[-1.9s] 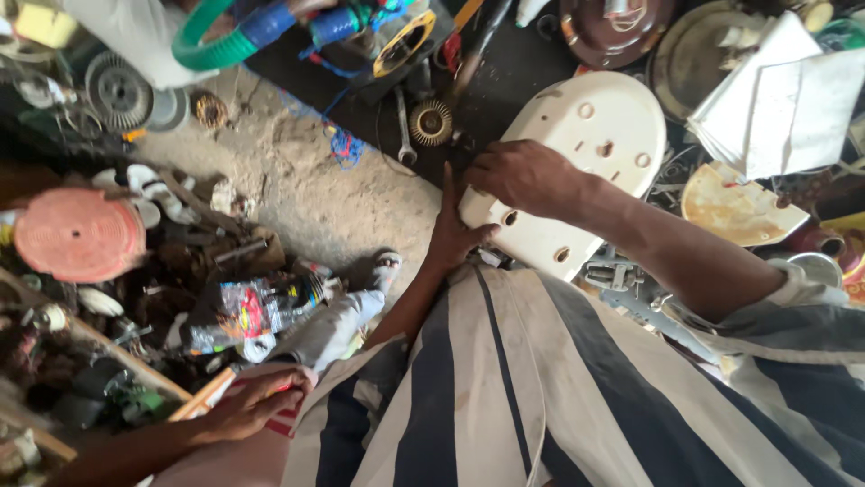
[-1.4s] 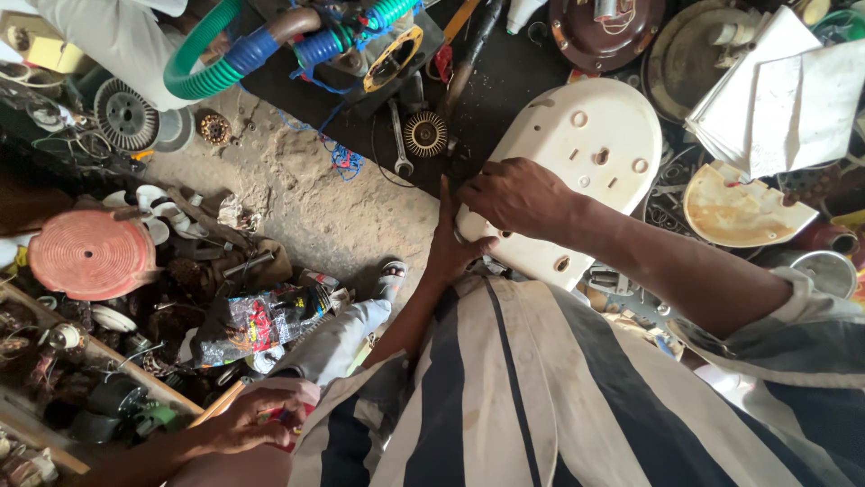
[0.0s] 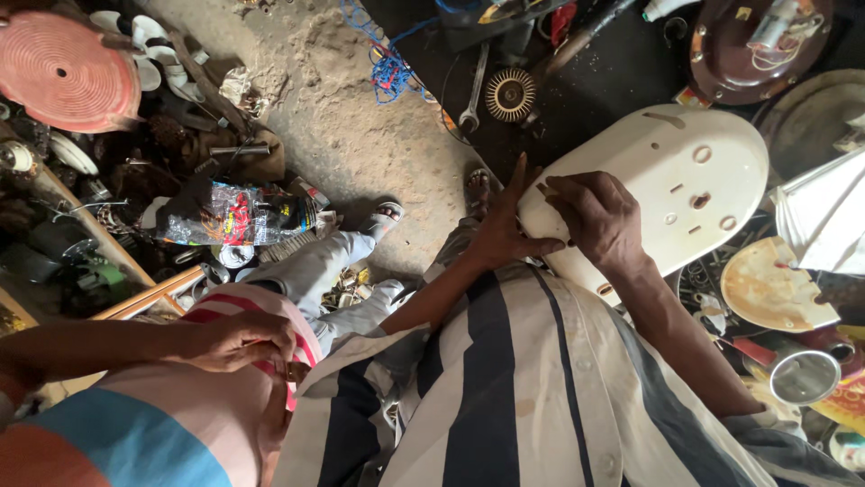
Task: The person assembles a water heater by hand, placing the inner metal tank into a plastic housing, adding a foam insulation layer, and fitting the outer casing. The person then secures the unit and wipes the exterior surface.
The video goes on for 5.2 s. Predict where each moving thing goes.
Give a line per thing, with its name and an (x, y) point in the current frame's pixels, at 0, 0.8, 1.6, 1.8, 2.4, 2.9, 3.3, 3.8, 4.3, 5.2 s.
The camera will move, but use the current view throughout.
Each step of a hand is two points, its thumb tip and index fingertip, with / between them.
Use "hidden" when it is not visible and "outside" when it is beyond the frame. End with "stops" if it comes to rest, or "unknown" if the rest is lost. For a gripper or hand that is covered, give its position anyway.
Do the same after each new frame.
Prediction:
small yellowish-brown sandpaper piece: (545, 188) (533, 173) (533, 171) (539, 185) (529, 166) (539, 184) (528, 174) hidden hidden hidden
left hand: (559, 248)/(519, 153) (556, 246)/(516, 151) (556, 246)/(515, 149) (554, 245)/(515, 150) (553, 244)/(515, 149) (549, 244)/(512, 152) (546, 242)/(513, 153) (542, 239)/(525, 161) (540, 239)/(535, 181) (542, 239)/(534, 172)
right hand: (557, 200)/(553, 176) (554, 196)/(542, 174) (561, 203)/(541, 172) (551, 194)/(541, 167) (551, 199)/(534, 168) (538, 196)/(533, 163) (539, 201)/(528, 164) (537, 209)/(521, 168) (545, 214)/(530, 178) (546, 204)/(526, 171)

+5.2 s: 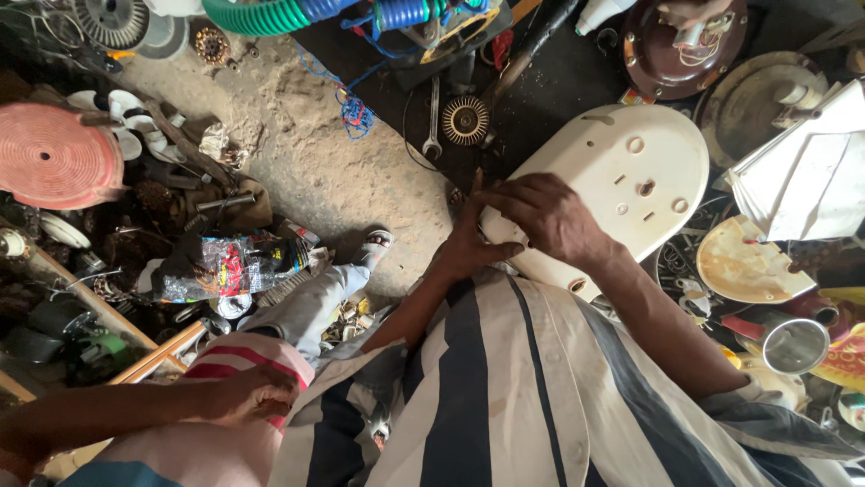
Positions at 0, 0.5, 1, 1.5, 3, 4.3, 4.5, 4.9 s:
left hand: (518, 249)/(500, 187) (516, 249)/(475, 170) (509, 248)/(478, 175) (500, 248)/(474, 180) (503, 249)/(469, 175) (506, 247)/(470, 174) (503, 248)/(470, 172) (501, 248)/(473, 179)
right hand: (511, 218)/(486, 190) (502, 215)/(492, 190) (499, 219)/(483, 192) (498, 225)/(476, 197) (498, 220)/(474, 190) (502, 220)/(478, 189) (497, 220)/(480, 192) (492, 218)/(486, 194)

